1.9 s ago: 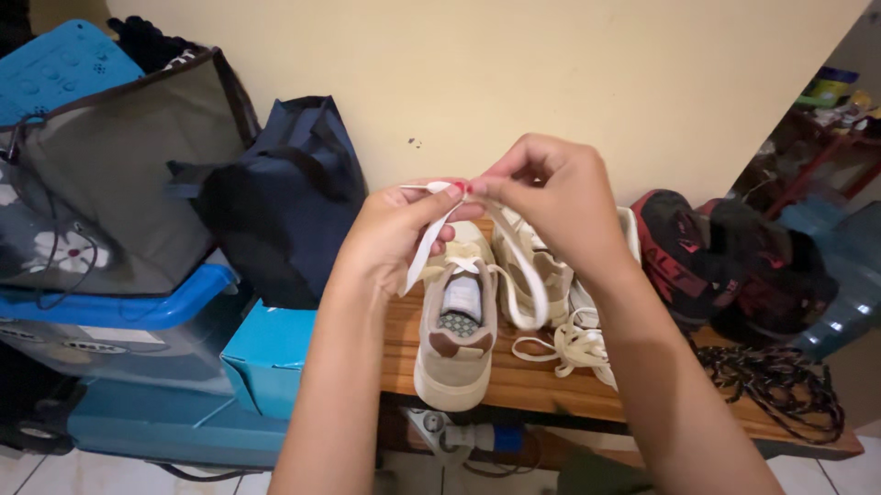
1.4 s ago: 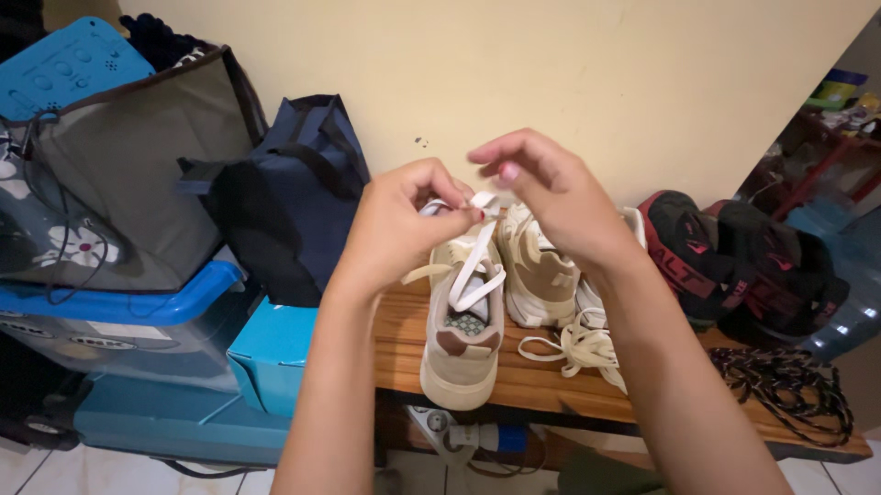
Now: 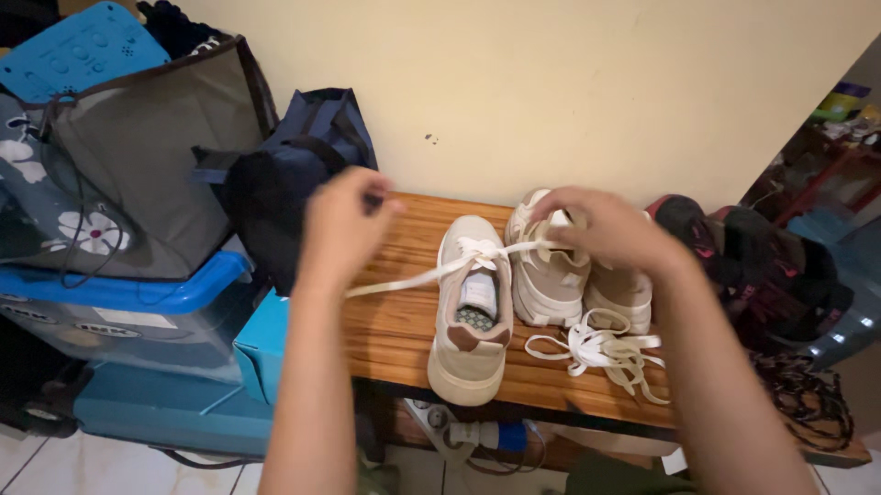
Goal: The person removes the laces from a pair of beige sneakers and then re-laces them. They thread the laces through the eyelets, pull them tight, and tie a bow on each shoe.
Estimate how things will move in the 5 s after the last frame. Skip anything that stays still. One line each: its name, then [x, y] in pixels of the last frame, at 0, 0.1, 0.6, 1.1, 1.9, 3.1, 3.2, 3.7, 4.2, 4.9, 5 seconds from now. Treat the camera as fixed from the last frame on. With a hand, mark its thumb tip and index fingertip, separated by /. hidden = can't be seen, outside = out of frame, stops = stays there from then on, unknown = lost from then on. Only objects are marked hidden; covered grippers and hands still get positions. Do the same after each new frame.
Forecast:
white shoelace of brown-trimmed sneaker: [476, 256] [477, 255] [478, 258] [486, 247] [483, 232] [489, 242] [489, 243] [477, 241] [479, 247] [468, 254] [483, 251]
left hand: [401, 205]/[385, 186] [450, 245]/[434, 229] [436, 266]/[433, 266] [468, 208]/[480, 214] [485, 220]/[484, 212] [492, 230]/[481, 224] [491, 227]/[481, 224] [478, 226]/[470, 227] [444, 236]/[448, 244] [433, 234]/[425, 262] [449, 254]/[443, 275]
right hand: [551, 237]/[541, 221] [519, 253]/[511, 241] [532, 256]/[530, 257] [526, 195]/[515, 207] [499, 224]/[500, 208] [504, 231]/[498, 244] [504, 226]/[497, 245] [487, 254]/[496, 228] [523, 247]/[530, 246] [503, 271]/[524, 253] [475, 348]/[493, 301]

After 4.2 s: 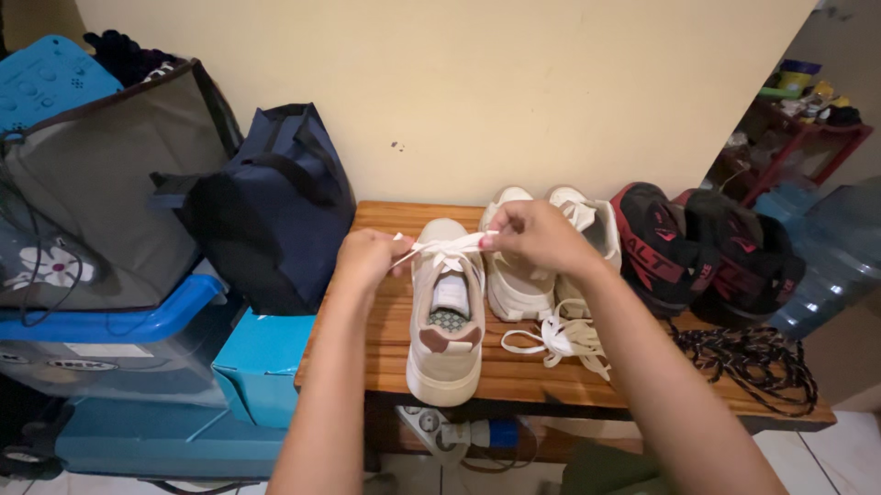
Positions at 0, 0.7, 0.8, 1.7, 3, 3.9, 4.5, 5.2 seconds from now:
beige sneaker with brown heel trim: [446, 313] [446, 313] [446, 313] [541, 109] [537, 269] [654, 482] hidden hidden
white shoelace of brown-trimmed sneaker: [447, 247] [434, 256] [449, 252] [542, 71] [535, 257] hidden hidden hidden
chunky cream and beige sneaker: [519, 264] [519, 264] [519, 264] [519, 264] [519, 264] [519, 264] [488, 250] [463, 290]
left hand: [409, 240]/[414, 247] [397, 239]/[393, 267] [414, 258]/[412, 279] [533, 156]/[495, 113] [534, 334]/[530, 314] [545, 223]/[552, 199] [472, 277]/[475, 250] [442, 271]/[422, 255]
right hand: [485, 244]/[492, 242] [464, 270]/[484, 250] [441, 349]/[458, 300] [552, 244]/[535, 221] [543, 312]/[533, 307] [560, 210]/[571, 163] [494, 278]/[493, 253] [518, 326]/[518, 296]

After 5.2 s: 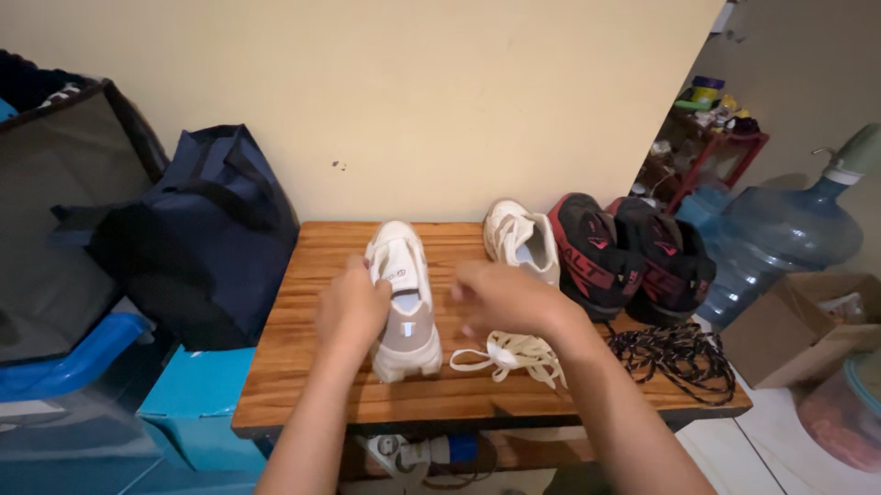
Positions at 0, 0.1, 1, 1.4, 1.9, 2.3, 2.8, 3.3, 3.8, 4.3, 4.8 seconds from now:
flat white shoelace: [504, 356] [504, 356] [484, 346] [457, 379] [457, 379] [457, 379] [457, 379] [503, 334] [503, 339] [455, 322] [357, 226]
flat white shoelace: [533, 357] [533, 357] [609, 205] [623, 200] [508, 300] [522, 267] [575, 243] [577, 245] [563, 252] [558, 242] [558, 242]
left hand: [384, 280]/[364, 264] [385, 285]/[365, 268] [449, 243]/[461, 239] [314, 175]/[350, 195] [424, 201]/[430, 186] [464, 229]/[461, 211] [501, 282]/[501, 273] [486, 338]/[485, 336] [485, 340]/[486, 334] [466, 239]/[482, 240] [362, 219]/[377, 243]
right hand: [464, 333]/[463, 302] [476, 360]/[465, 336] [847, 146]/[842, 138] outside [534, 216]/[514, 198] [507, 236]/[498, 234] [588, 170]/[570, 163] [578, 185]/[569, 176] [544, 205]/[525, 179] [480, 223]/[455, 215] [582, 154]/[575, 190]

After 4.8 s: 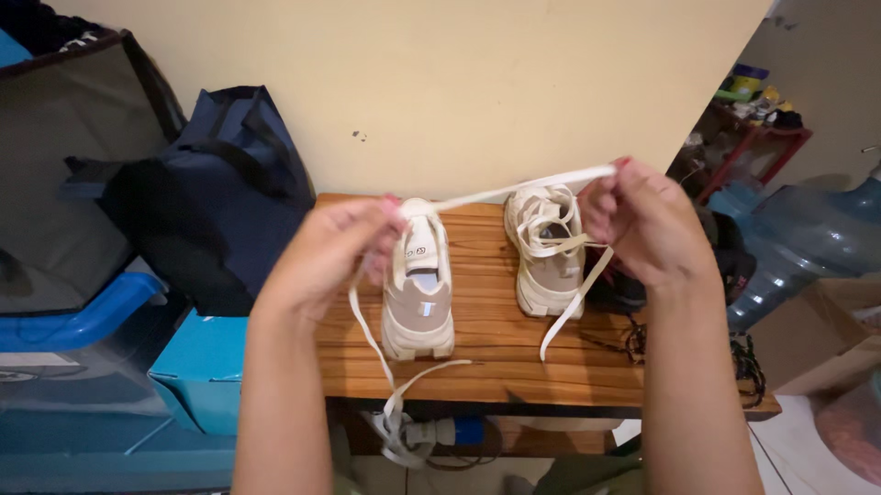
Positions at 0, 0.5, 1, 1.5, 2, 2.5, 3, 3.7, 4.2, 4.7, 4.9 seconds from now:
chunky cream and beige sneaker: [417, 281] [422, 283] [414, 285] [431, 297] [420, 334] [426, 332] [427, 333] [425, 332] [416, 332] stops
flat white shoelace: [420, 210] [482, 334] [479, 382] [496, 351] [511, 356] [512, 354] [504, 356] [506, 358] [499, 348] [470, 334] [451, 293]
left hand: [390, 205]/[404, 231] [414, 256]/[410, 217] [418, 251]/[385, 236] [404, 242]/[402, 230] [409, 276]/[423, 264] [424, 259]/[421, 259] [416, 249]/[410, 251] [424, 255]/[418, 254] [416, 245]/[411, 238] [427, 302]/[405, 275] [432, 311]/[402, 271]
right hand: [623, 150]/[613, 187] [495, 197]/[496, 200] [434, 241]/[446, 242] [488, 223]/[490, 202] [462, 249]/[462, 244] [450, 261]/[450, 258] [449, 263]/[444, 257] [447, 260]/[446, 251] [447, 240]/[440, 233] [416, 218]/[417, 215] [386, 122]/[380, 128]

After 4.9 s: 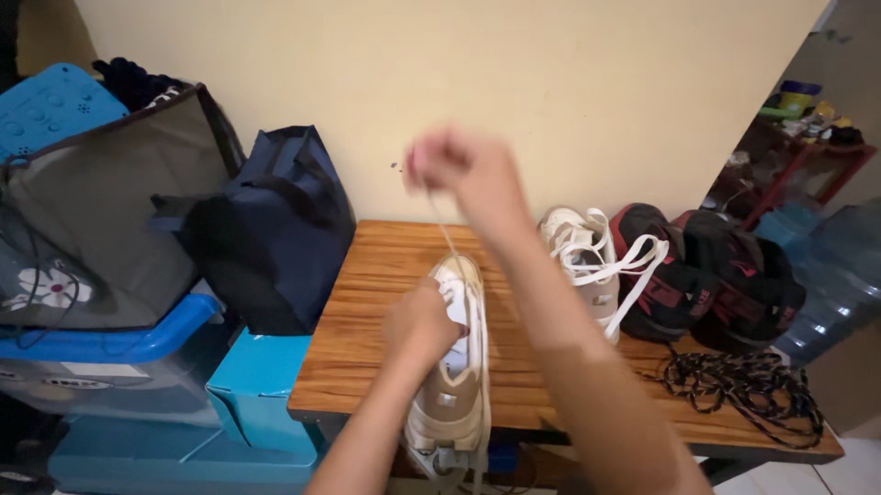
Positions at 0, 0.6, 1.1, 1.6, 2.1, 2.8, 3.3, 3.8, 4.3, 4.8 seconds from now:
chunky cream and beige sneaker: [450, 357] [438, 350] [433, 357] [432, 359] [438, 357] stops
flat white shoelace: [475, 316] [480, 328] [482, 342] [481, 351] [484, 353] [437, 283] [357, 250] [449, 288] [484, 283] [493, 287]
left hand: [464, 330]/[435, 292] [427, 278]/[429, 275] [422, 274]/[426, 274] [423, 273]/[426, 275] [431, 275]/[428, 279] [353, 218]/[363, 220] [69, 119]/[69, 121] [420, 284]/[413, 282] [399, 258]/[391, 275] [366, 167]/[392, 181]
right hand: [418, 156]/[413, 162] [500, 229]/[502, 233] [444, 273]/[451, 272] [452, 284]/[456, 282] [445, 284]/[454, 281] [441, 293]/[455, 281] [464, 268]/[469, 280] [479, 324]/[485, 311] [834, 150]/[822, 142] [725, 156]/[708, 143]

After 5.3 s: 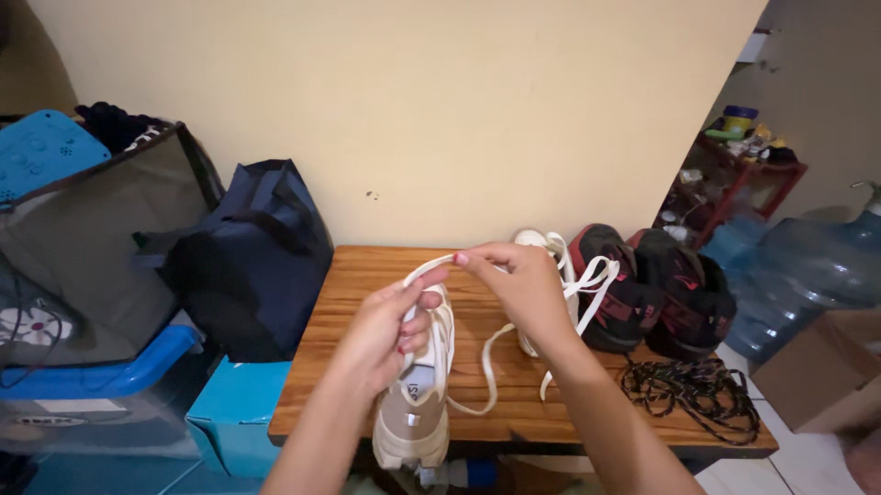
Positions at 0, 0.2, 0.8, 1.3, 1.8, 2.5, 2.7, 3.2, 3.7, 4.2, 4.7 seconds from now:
flat white shoelace: [443, 296] [445, 303] [443, 314] [443, 309] [402, 230] [401, 250] [402, 234] [442, 227] [421, 245] [443, 298] [425, 301]
left hand: [417, 280]/[443, 275] [420, 278]/[439, 272] [418, 268]/[437, 258] [430, 231]/[450, 236] outside [424, 321]/[427, 290] [427, 325]/[428, 294] [425, 328]/[415, 295] [374, 232]/[376, 242] [368, 250]/[374, 230] [403, 298]/[400, 298]
right hand: [464, 259]/[463, 259] [466, 276]/[461, 278] [443, 305]/[438, 297] [440, 284]/[444, 272] [431, 270]/[434, 281] [407, 230]/[401, 235] [409, 200]/[401, 204] [456, 199]/[451, 202] [448, 205]/[440, 186] [517, 215]/[516, 198] [440, 302]/[442, 299]

